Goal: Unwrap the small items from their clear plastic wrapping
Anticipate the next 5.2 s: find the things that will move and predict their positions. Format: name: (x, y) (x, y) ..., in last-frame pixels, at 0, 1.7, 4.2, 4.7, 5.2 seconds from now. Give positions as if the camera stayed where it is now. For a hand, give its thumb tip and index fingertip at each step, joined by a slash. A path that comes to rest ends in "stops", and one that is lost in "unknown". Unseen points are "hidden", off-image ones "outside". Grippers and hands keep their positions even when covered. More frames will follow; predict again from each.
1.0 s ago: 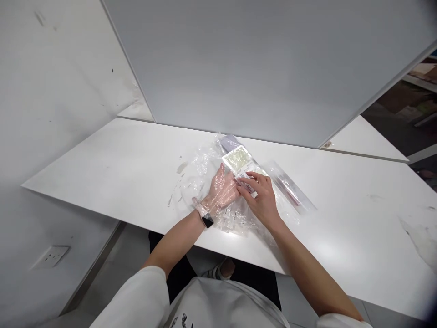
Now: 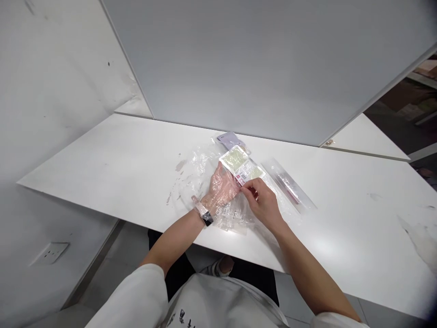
green and white sachets: (242, 168) (231, 175) hidden hidden hidden
large crumpled clear plastic wrap: (220, 187) (233, 197) (256, 191) (189, 183) (126, 175)
left hand: (225, 160)/(242, 166) (230, 171)/(234, 177) (239, 164)/(237, 166) unknown
right hand: (245, 187)/(243, 192) (230, 198)/(233, 186) (346, 162)/(346, 158) (349, 218)/(345, 209) (255, 212)/(247, 203)

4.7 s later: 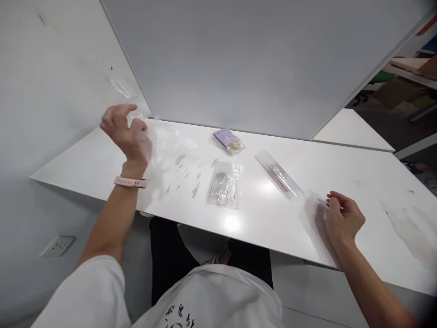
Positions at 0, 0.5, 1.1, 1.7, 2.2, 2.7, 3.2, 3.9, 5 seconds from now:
large crumpled clear plastic wrap: (186, 177) (133, 162) (123, 164) stops
clear plastic wrap with black print: (225, 185) (225, 185) (248, 186) (233, 175) (227, 171) (223, 175) (217, 171) (216, 174) (220, 182)
small brown and gold packets: (221, 186) (221, 186) (246, 193) (236, 186) (238, 182) (238, 182) (235, 183) (247, 185) hidden
right hand: (332, 200)/(329, 193) (247, 198)/(240, 190) (250, 183)/(244, 176) (253, 193)/(243, 184) (257, 181)/(253, 172) (257, 181)/(261, 194) (231, 198)/(227, 178) (241, 195)/(236, 190) unknown

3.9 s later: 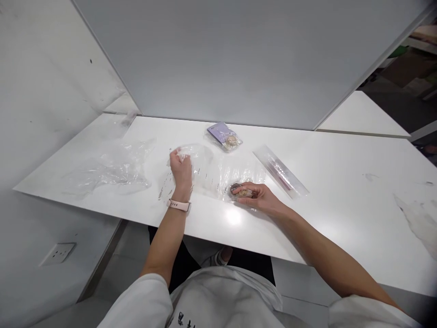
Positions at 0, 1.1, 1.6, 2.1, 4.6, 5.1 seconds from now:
large crumpled clear plastic wrap: (109, 169) (109, 169) (109, 169) (109, 169) (114, 161) hidden
clear plastic wrap with black print: (212, 175) (216, 182) (216, 182) (216, 182) (125, 162) hidden
left hand: (190, 160)/(182, 147) (238, 184)/(240, 170) (236, 180)/(242, 166) (239, 179)/(241, 166) (100, 154)/(104, 151) unknown

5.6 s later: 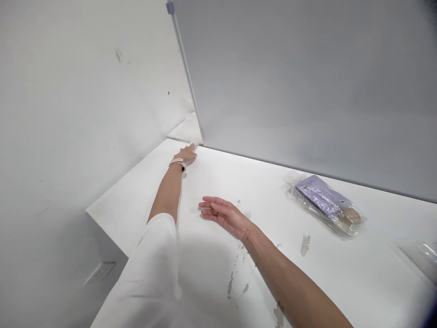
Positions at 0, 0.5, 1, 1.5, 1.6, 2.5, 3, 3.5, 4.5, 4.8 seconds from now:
clear plastic wrapping sheet: (194, 148) (199, 191) (323, 293) (355, 294) outside outside outside (318, 320) (331, 320) (331, 320)
left hand: (194, 157)/(193, 145) (184, 217)/(192, 196) (340, 284)/(326, 244) (381, 324)/(346, 279) outside/(373, 295) outside outside outside outside/(272, 314) outside/(264, 311)
right hand: (211, 203)/(204, 199) (214, 228)/(211, 219) outside outside/(372, 309) outside outside outside outside outside outside

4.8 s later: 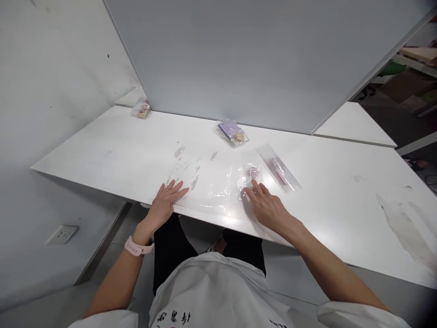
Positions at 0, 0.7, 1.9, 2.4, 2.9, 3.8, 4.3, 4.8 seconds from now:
clear plastic wrapping sheet: (218, 185) (218, 185) (218, 185) (218, 185) (218, 185) (185, 171) (192, 167) (192, 167)
small round pink and grey packets: (251, 181) (247, 173) (317, 130) (357, 136) hidden hidden hidden hidden
clear plastic wrap for red items: (279, 169) (279, 169) (279, 169) (279, 169) (279, 169) (266, 160) (258, 165) (255, 174)
small dark maroon packet: hidden hidden hidden hidden hidden hidden (259, 157) (252, 165)
left hand: (167, 202)/(187, 189) (163, 200)/(181, 188) (158, 188)/(169, 173) (197, 197)/(202, 179) (198, 196)/(203, 178) (147, 162)/(145, 156) (261, 162)/(254, 161) (249, 154)/(246, 161)
right hand: (257, 203)/(245, 193) (257, 189)/(252, 180) (306, 133)/(315, 118) (371, 117)/(367, 129) (361, 114)/(347, 117) (273, 170)/(274, 161) (257, 167)/(257, 164) (273, 156)/(248, 165)

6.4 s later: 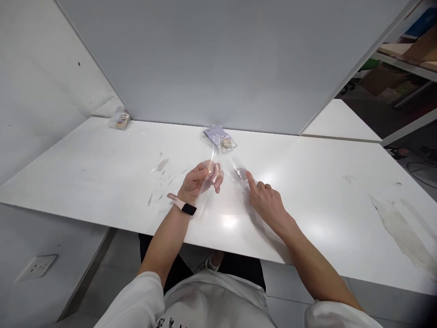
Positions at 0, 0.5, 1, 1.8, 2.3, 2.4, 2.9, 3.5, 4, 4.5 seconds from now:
clear plastic wrap for red items: (222, 178) (212, 182) (225, 184) (231, 187) (240, 185) stops
small red and white pack: (246, 184) (258, 188) (253, 184) (264, 188) (272, 188) (277, 190) (274, 186) (274, 184) (268, 158) (286, 165)
small dark maroon packet: (240, 173) (262, 165) (262, 165) (262, 165) (262, 165) (262, 165) (262, 165) (262, 165) (260, 161) (278, 154)
left hand: (208, 169)/(202, 178) (182, 156)/(181, 168) (203, 157)/(202, 145) (233, 190)/(235, 177) (222, 183)/(231, 178) (221, 183)/(231, 177) (243, 198)/(247, 187) (241, 195)/(246, 186) stops
right hand: (256, 193)/(248, 173) (258, 182)/(257, 172) (249, 186)/(253, 176) (260, 185)/(265, 175) (278, 184)/(281, 163) (290, 183)/(291, 165) (268, 189)/(270, 179) (267, 173)/(272, 165) (265, 160)/(267, 152) (284, 148)/(277, 153)

